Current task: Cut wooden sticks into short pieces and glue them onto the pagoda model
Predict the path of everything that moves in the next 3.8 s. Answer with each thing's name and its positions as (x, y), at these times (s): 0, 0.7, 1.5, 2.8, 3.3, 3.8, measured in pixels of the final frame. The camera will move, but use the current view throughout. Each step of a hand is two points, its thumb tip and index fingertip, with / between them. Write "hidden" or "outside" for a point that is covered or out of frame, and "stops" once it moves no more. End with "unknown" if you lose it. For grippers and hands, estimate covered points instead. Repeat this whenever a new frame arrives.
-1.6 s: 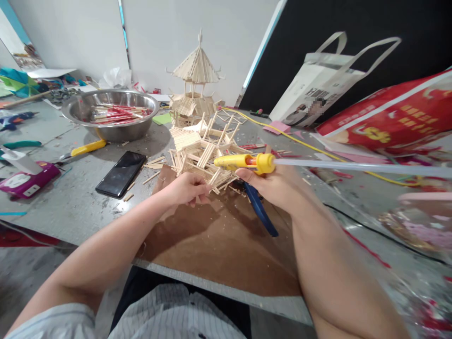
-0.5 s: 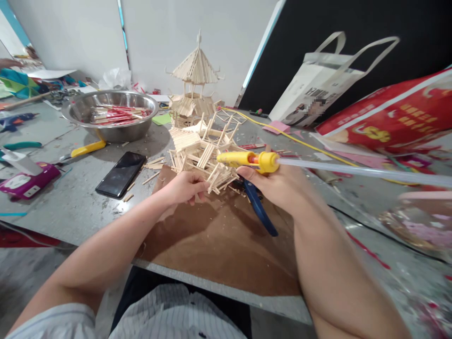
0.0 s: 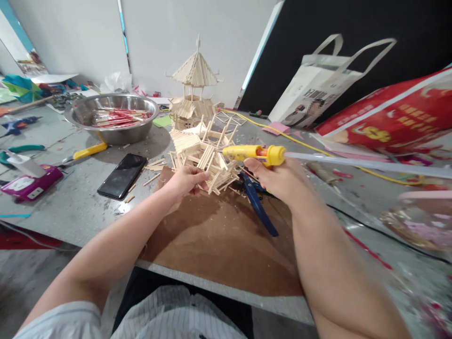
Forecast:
yellow hot glue gun: (256, 154) (251, 156) (249, 155) (257, 153) (265, 151) (248, 148)
left hand: (211, 174)/(206, 181) (211, 172)/(207, 176) (211, 170)/(206, 174) (158, 158)/(158, 158) (151, 181)/(151, 179) (149, 176)/(151, 176)
right hand: (244, 160)/(247, 163) (241, 159)/(241, 162) (237, 159)/(240, 160) (246, 160)/(245, 169) (253, 160)/(257, 175) (237, 155)/(242, 164)

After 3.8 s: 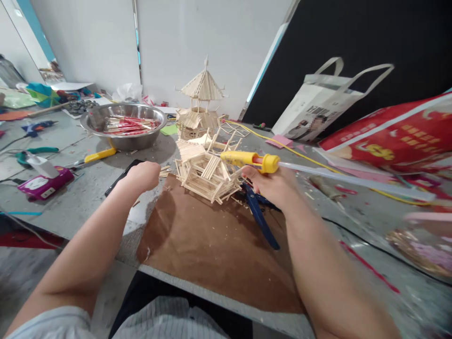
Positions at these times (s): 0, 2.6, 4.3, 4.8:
yellow hot glue gun: (251, 161) (237, 166) (241, 158) (241, 157)
short wooden stick: (163, 169) (200, 165) (206, 166) (206, 165)
left hand: (155, 182)/(157, 181) (199, 176)/(197, 184) (204, 173)/(204, 183) (203, 173)/(204, 181)
right hand: (241, 167)/(245, 175) (226, 172)/(228, 173) (230, 162)/(240, 173) (231, 162)/(240, 172)

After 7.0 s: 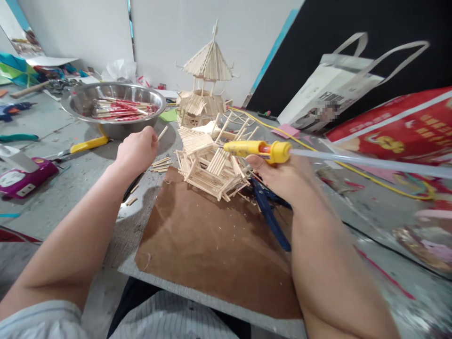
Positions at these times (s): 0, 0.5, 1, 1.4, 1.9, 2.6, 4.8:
short wooden stick: (162, 134) (198, 152) (201, 157) (201, 154) (201, 156) (205, 157) (211, 159)
left hand: (156, 146)/(155, 144) (197, 163)/(196, 163) (201, 168)/(200, 175) (200, 166)/(195, 177) (199, 170)/(197, 178) (201, 171)/(196, 181) (208, 166)/(205, 177)

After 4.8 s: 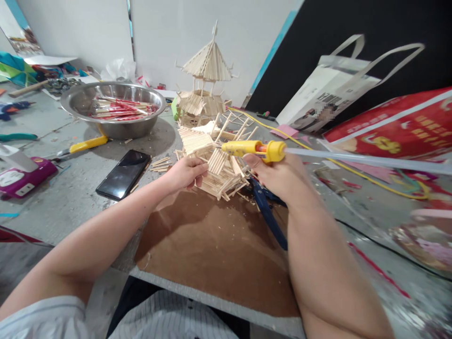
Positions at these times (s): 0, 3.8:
yellow hot glue gun: (256, 150) (247, 159)
left hand: (208, 166)/(205, 177) (198, 167)/(194, 176)
right hand: (243, 156)/(247, 164) (235, 166)/(234, 168)

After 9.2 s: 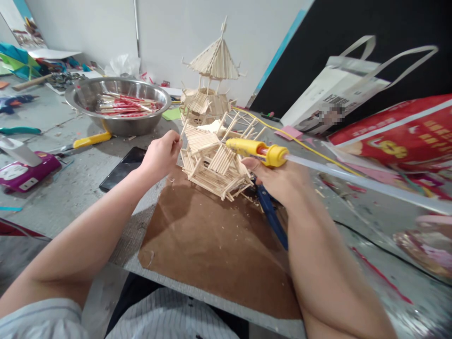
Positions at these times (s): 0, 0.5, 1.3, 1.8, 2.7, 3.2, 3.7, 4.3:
yellow hot glue gun: hidden (258, 152) (261, 151) (258, 154) (252, 159) (267, 150) (260, 149) (263, 149)
short wooden stick: (182, 131) (196, 139) (202, 141) (206, 146) (207, 153) (211, 156) stops
left hand: (180, 143)/(181, 146) (191, 148)/(189, 157) (197, 153)/(194, 161) (200, 156)/(193, 166) (201, 163)/(196, 171) (206, 166)/(199, 176) (210, 165)/(202, 175) (208, 162)/(206, 175)

